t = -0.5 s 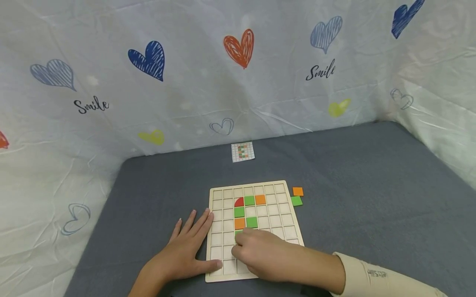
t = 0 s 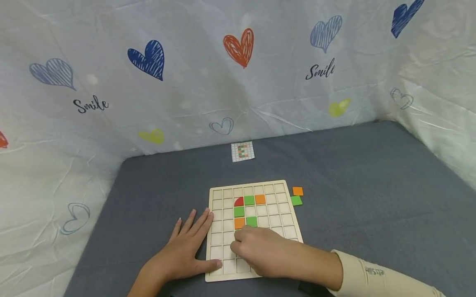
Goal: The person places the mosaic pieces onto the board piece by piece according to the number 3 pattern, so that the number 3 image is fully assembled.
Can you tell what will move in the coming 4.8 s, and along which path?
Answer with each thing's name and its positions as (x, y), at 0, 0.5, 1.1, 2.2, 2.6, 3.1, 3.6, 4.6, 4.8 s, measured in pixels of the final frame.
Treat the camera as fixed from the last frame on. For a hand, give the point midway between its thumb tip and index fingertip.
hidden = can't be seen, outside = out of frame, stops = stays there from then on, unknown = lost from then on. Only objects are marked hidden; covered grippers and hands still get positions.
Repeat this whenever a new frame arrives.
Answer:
green square mosaic tile: (297, 200) (297, 200) (297, 200) (300, 210) (301, 213) (302, 214) (296, 222) (272, 242) (266, 247)
right hand: (242, 255) (243, 254) (251, 261) (297, 216) (298, 215) (300, 213) (295, 222) (272, 241) (265, 246)

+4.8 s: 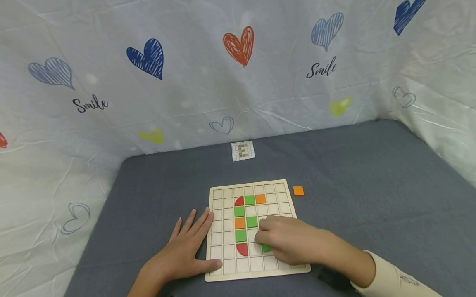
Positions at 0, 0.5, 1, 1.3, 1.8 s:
green square mosaic tile: (266, 247) (257, 250) stops
right hand: (266, 246) (257, 248) (259, 254) (261, 257) (283, 208)

